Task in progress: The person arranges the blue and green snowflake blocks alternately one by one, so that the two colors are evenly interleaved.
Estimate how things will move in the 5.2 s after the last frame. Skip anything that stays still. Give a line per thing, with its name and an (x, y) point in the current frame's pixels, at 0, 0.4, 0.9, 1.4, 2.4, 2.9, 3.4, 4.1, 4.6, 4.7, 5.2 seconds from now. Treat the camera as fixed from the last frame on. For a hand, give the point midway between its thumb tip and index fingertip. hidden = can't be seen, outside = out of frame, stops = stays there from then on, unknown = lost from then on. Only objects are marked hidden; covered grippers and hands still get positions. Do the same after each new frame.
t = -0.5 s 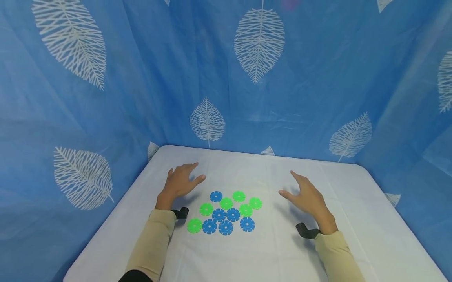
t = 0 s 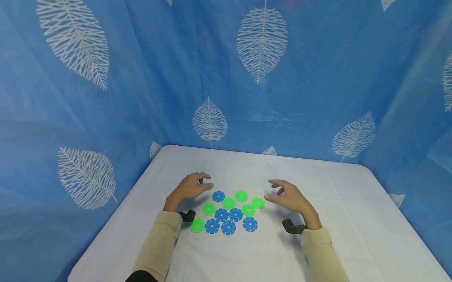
blue snowflake block: (218, 197) (218, 197) (218, 197) (218, 197) (219, 197) (217, 192) (208, 182) (198, 180) stops
left hand: (213, 183) (219, 192) (220, 197) (221, 198) (221, 200) (219, 194) (212, 184) (200, 181) stops
right hand: (269, 190) (260, 199) (259, 204) stops

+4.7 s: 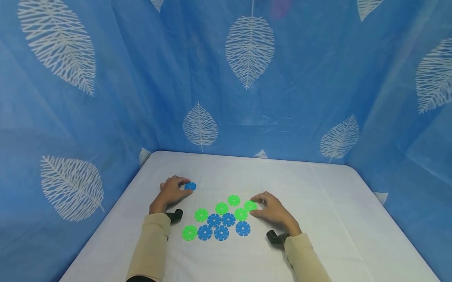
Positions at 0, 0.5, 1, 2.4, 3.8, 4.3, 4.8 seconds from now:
green snowflake block: (250, 206) (251, 206) (251, 207) (221, 179) (203, 187) stops
right hand: (252, 208) (252, 208) (253, 210) (222, 182) (204, 189) stops

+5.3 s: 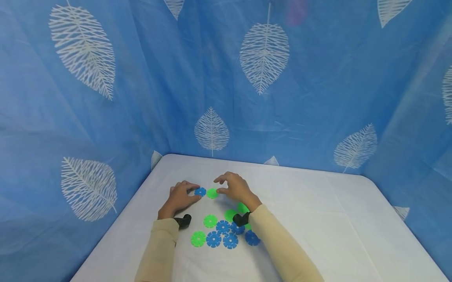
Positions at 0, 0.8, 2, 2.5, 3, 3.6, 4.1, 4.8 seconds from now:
right hand: (217, 188) (233, 179) (263, 223) (261, 234) (259, 239) stops

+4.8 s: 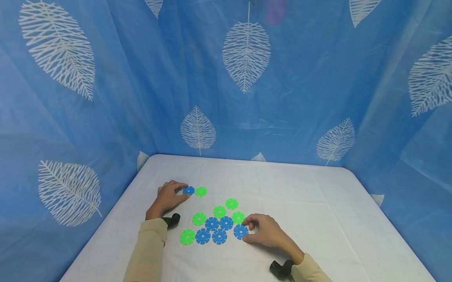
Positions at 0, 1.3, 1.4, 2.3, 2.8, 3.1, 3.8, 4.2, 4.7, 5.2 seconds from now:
blue snowflake block: (241, 232) (240, 232) (240, 231) (236, 212) (226, 193) (220, 190) (212, 184) (211, 187) (212, 191) (213, 193)
right hand: (244, 235) (243, 235) (243, 234) (239, 215) (230, 197) (223, 192) (214, 186) (213, 189) (214, 192) (215, 195)

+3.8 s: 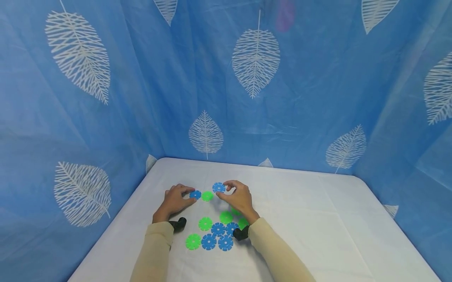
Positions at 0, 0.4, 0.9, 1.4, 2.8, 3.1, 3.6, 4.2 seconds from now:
blue snowflake block: (219, 188) (218, 191) (219, 195) stops
right hand: (221, 190) (220, 193) (221, 197) (222, 199) (222, 200) (223, 197) (227, 190) (237, 187)

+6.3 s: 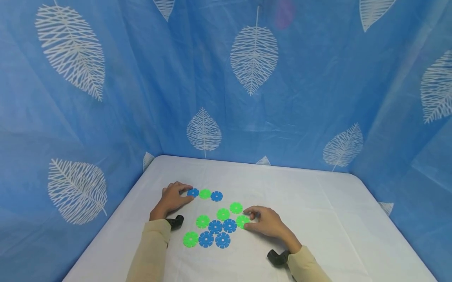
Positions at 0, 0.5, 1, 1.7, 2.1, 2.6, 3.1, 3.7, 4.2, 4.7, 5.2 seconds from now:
green snowflake block: (242, 222) (243, 222) (243, 221) (243, 221) (241, 221) (242, 221) (243, 222) (241, 213) (233, 202) (231, 191) (230, 191)
right hand: (245, 222) (246, 223) (246, 223) (246, 223) (246, 222) (246, 224) (247, 224) (245, 216) (236, 204) (234, 193) (234, 193)

